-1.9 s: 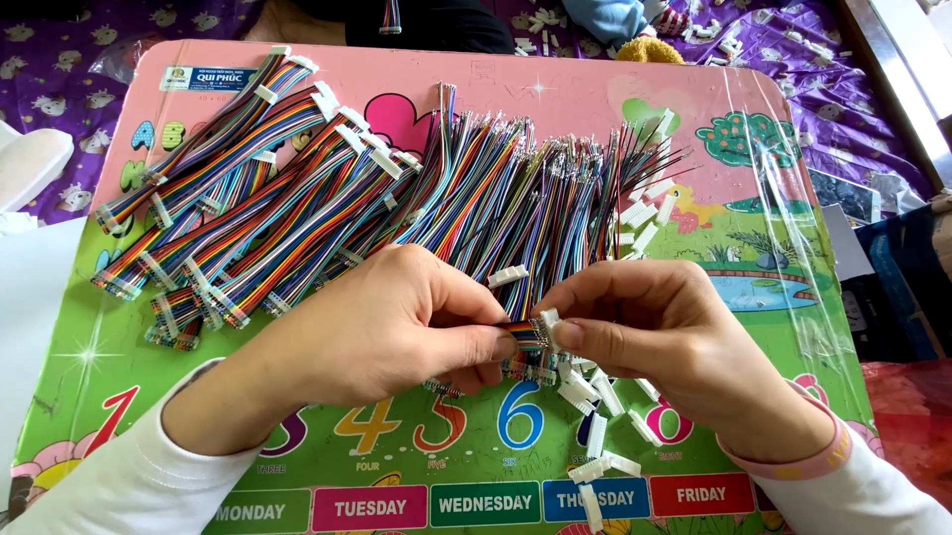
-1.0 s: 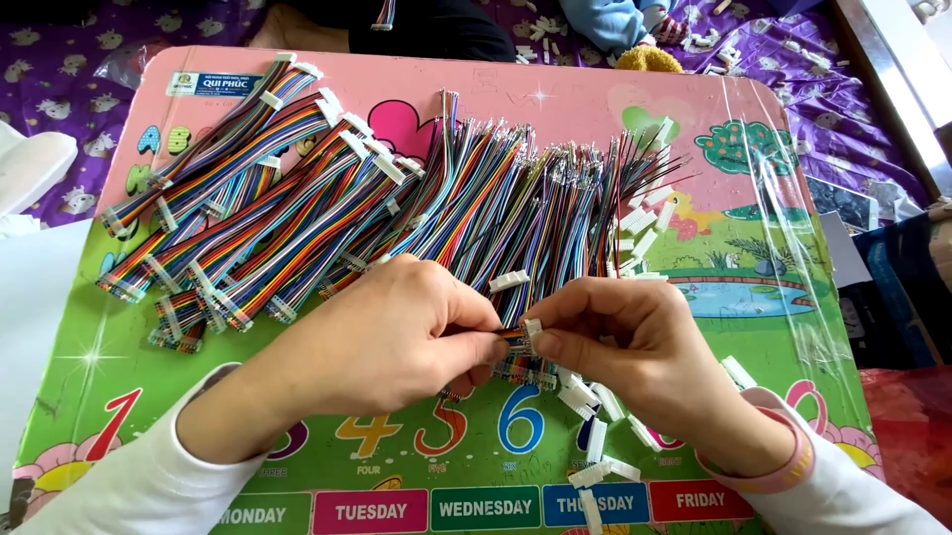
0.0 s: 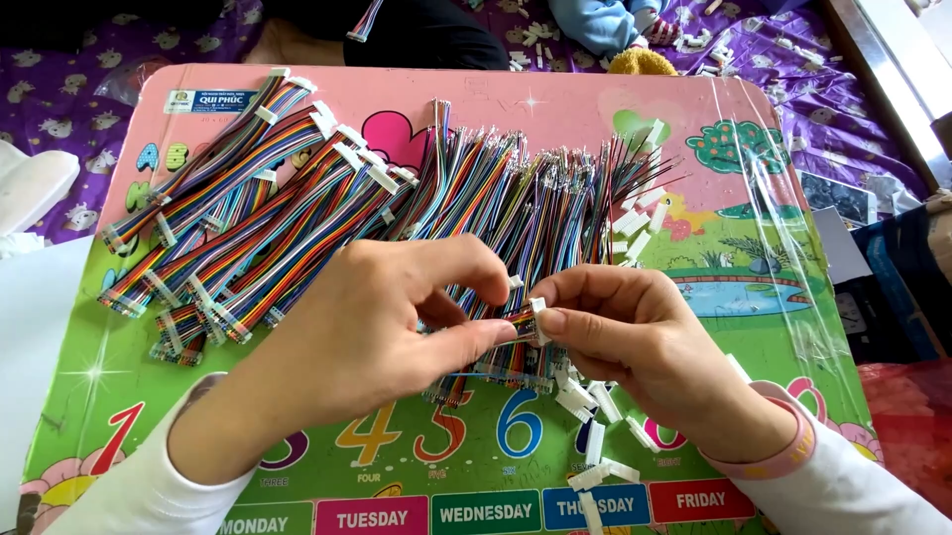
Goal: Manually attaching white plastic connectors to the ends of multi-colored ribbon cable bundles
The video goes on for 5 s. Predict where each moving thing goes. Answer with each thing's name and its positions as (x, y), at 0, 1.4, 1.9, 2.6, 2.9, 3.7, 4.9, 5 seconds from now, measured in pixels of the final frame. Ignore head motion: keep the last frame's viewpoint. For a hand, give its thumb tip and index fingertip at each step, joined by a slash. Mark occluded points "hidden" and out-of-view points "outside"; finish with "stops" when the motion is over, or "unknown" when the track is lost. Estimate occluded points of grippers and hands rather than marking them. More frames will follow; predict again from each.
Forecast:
rainbow ribbon cable: (424, 336) (420, 314) (412, 316) (414, 303) (400, 307) (398, 318) (415, 285) (417, 284)
white plastic connector: (538, 320) (538, 311) (535, 311) (544, 304) (540, 307) (538, 313) (554, 295) (554, 294)
left hand: (493, 338)/(496, 308) (475, 317)/(486, 297) (485, 316)/(497, 295) (500, 319)/(498, 304) (498, 313)/(507, 297) (498, 316)/(504, 302) (506, 318)/(515, 311) (505, 321)/(515, 309)
right hand: (555, 318)/(538, 309) (552, 313)/(536, 301) (549, 314)/(536, 304) (562, 310)/(547, 293) (558, 312)/(543, 292) (556, 318)/(538, 298) (574, 293)/(556, 279) (572, 291)/(557, 277)

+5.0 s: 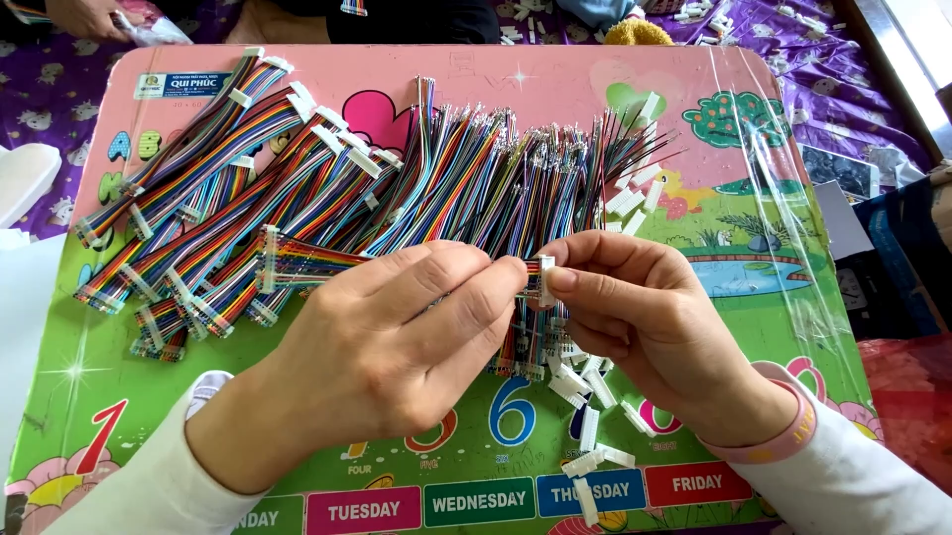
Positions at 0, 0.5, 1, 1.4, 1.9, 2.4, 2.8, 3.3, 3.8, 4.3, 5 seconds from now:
rainbow ribbon cable: (402, 273) (392, 284) (418, 306) (407, 311) (395, 318) (386, 300) (400, 306) (417, 262) (415, 267) (416, 271) (338, 250)
white plastic connector: (546, 281) (543, 282) (537, 285) (530, 291) (521, 312) (521, 300) (525, 295) (557, 260) (549, 266) (541, 273) (451, 201)
left hand: (494, 311)/(503, 298) (514, 303)/(536, 269) (485, 315)/(461, 328) (479, 313)/(463, 334) (486, 328)/(457, 355) (484, 307)/(483, 309) (495, 308)/(490, 311) (509, 299)/(513, 279) (502, 304)/(497, 284) (506, 300)/(506, 286) (395, 202)/(398, 161)
right hand: (564, 277)/(549, 263) (560, 284)/(542, 266) (554, 301)/(543, 266) (544, 308)/(537, 271) (528, 331)/(521, 302) (537, 316)/(526, 282) (539, 301)/(529, 283) (576, 258)/(561, 244) (571, 269)/(555, 251) (561, 277)/(548, 257) (550, 377)/(532, 365)

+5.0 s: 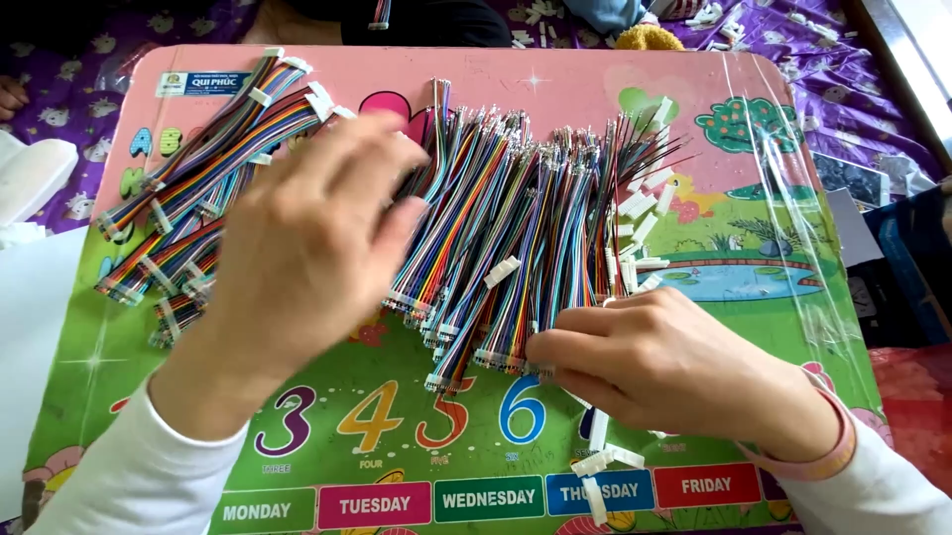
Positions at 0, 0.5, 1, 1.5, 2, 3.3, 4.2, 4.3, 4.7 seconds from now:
rainbow ribbon cable: (359, 245) (308, 231) stops
white plastic connector: (467, 199) (402, 144) stops
rainbow ribbon cable: hidden (594, 313) (537, 171) (498, 203) (451, 275) (501, 410) (501, 408) (505, 408) (474, 383)
left hand: (410, 199)/(415, 159) (539, 364)/(598, 364) (549, 327)/(582, 285) (527, 278)/(563, 281) (412, 196)/(465, 195) (570, 362)/(585, 361) (567, 350)/(582, 353) (570, 351)/(589, 354) (571, 339)/(586, 351)
right hand: (560, 374)/(543, 361) (678, 452)/(708, 424) (565, 330)/(589, 295) (535, 345)/(551, 373) (496, 425)/(555, 448) (567, 334)/(562, 326) (583, 292)/(537, 298) (578, 304)/(538, 295) (582, 287)/(555, 281)

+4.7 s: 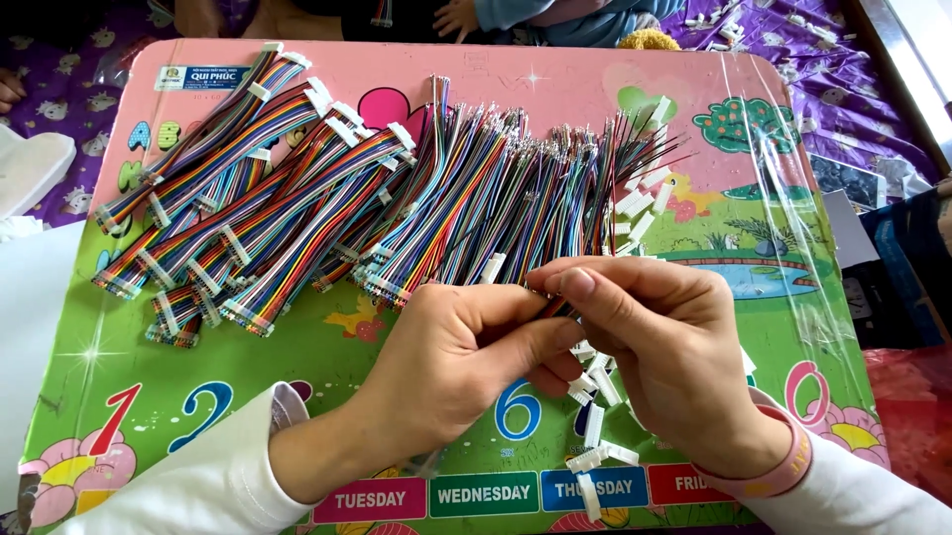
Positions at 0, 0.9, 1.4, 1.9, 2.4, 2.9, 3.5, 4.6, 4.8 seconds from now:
rainbow ribbon cable: (469, 379) (429, 378) (411, 381) (400, 387) (398, 385) (399, 386) (399, 384) (396, 376) (396, 375)
white plastic connector: hidden (529, 311) (537, 328) (536, 338) (533, 338) (532, 340) (529, 344) (524, 335) (521, 333)
left hand: (568, 335)/(582, 347) (522, 379)/(526, 394) (513, 377)/(512, 406) (503, 375)/(499, 404) (500, 371)/(492, 396) (498, 375)/(490, 404) (499, 378)/(489, 406) (502, 364)/(486, 396) (504, 360)/(487, 390)
right hand: (579, 283)/(551, 276) (549, 323)/(516, 303) (554, 318)/(522, 317) (552, 340)/(525, 328) (552, 346)/(520, 326) (552, 346)/(520, 326) (548, 346)/(516, 328) (535, 347)/(523, 330) (532, 345)/(522, 325)

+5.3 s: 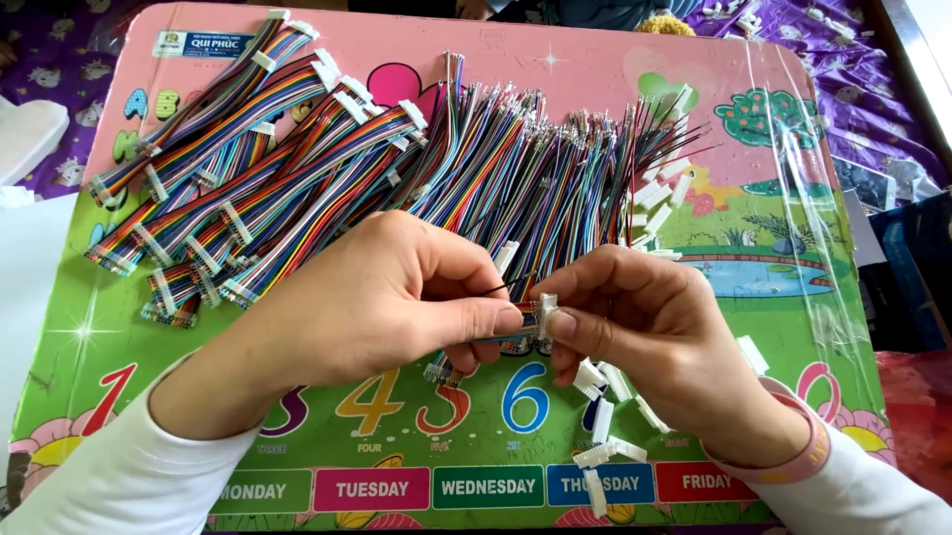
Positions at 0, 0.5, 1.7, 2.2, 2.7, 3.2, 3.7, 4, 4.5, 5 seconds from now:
rainbow ribbon cable: (424, 345) (423, 337) (434, 324) (434, 315) (436, 313) (437, 314) (436, 320) (439, 316) (432, 314) (421, 315)
white plastic connector: (547, 320) (551, 309) (551, 302) (560, 291) (559, 306) (559, 306) (559, 305) (557, 303) (552, 299) (548, 304)
left hand: (507, 328)/(502, 346) (516, 326)/(516, 340) (516, 313)/(499, 345) (524, 292)/(550, 262) (516, 311)/(521, 323) (517, 305)/(501, 331) (516, 311)/(470, 341) (522, 315)/(513, 318) (512, 301)/(486, 316) (520, 307)/(503, 326)
right hand: (558, 325)/(546, 301) (563, 310)/(552, 290) (562, 306)/(550, 286) (582, 293)/(565, 263) (579, 304)/(564, 276) (577, 312)/(567, 275) (576, 309)/(561, 276) (572, 305)/(557, 277) (566, 301)/(550, 278) (560, 305)/(544, 286)

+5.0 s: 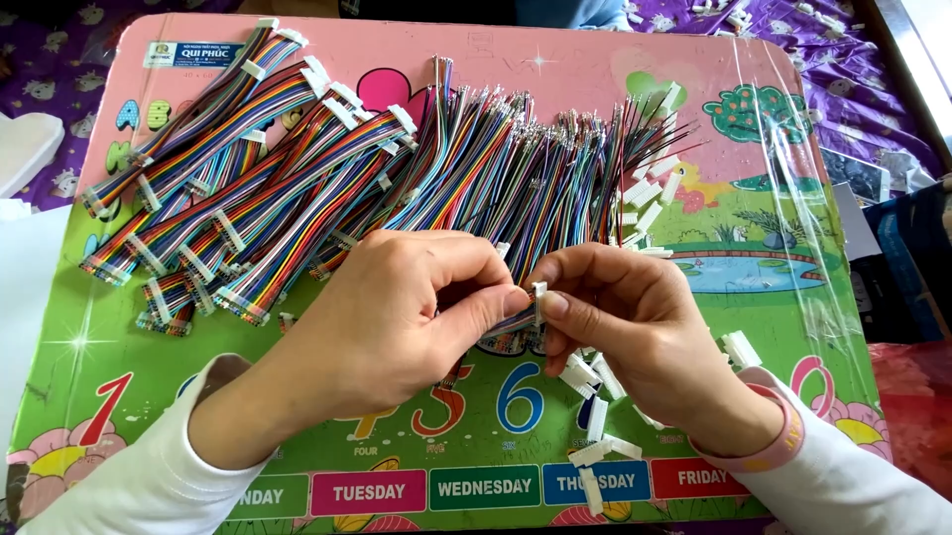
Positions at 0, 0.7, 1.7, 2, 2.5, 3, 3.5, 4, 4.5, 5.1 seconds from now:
rainbow ribbon cable: (414, 317) (410, 306) (410, 306) (414, 288) (418, 288) (418, 275) (421, 272) (378, 250) (330, 226) (330, 226)
white plastic connector: (540, 303) (539, 299) (540, 304) (540, 294) (542, 290) (544, 284) (546, 280) (493, 207) (431, 122) (431, 122)
handful of white plastic connectors: hidden hidden hidden hidden hidden hidden hidden hidden (672, 363) (823, 302)
left hand: (510, 307)/(494, 326) (495, 312)/(489, 314) (503, 314)/(489, 325) (499, 307)/(487, 305) (515, 317)/(493, 317) (507, 307)/(504, 293) (518, 301)/(511, 295) (434, 173)/(437, 102) (571, 335)/(586, 305) (567, 245)/(591, 218)
right hand: (551, 305)/(536, 286) (552, 303)/(538, 284) (554, 315)/(538, 288) (553, 307)/(541, 271) (555, 301)/(542, 269) (561, 294)/(548, 261) (566, 291)/(549, 261) (655, 497)/(662, 303) (642, 379)/(639, 355) (886, 175)/(865, 194)

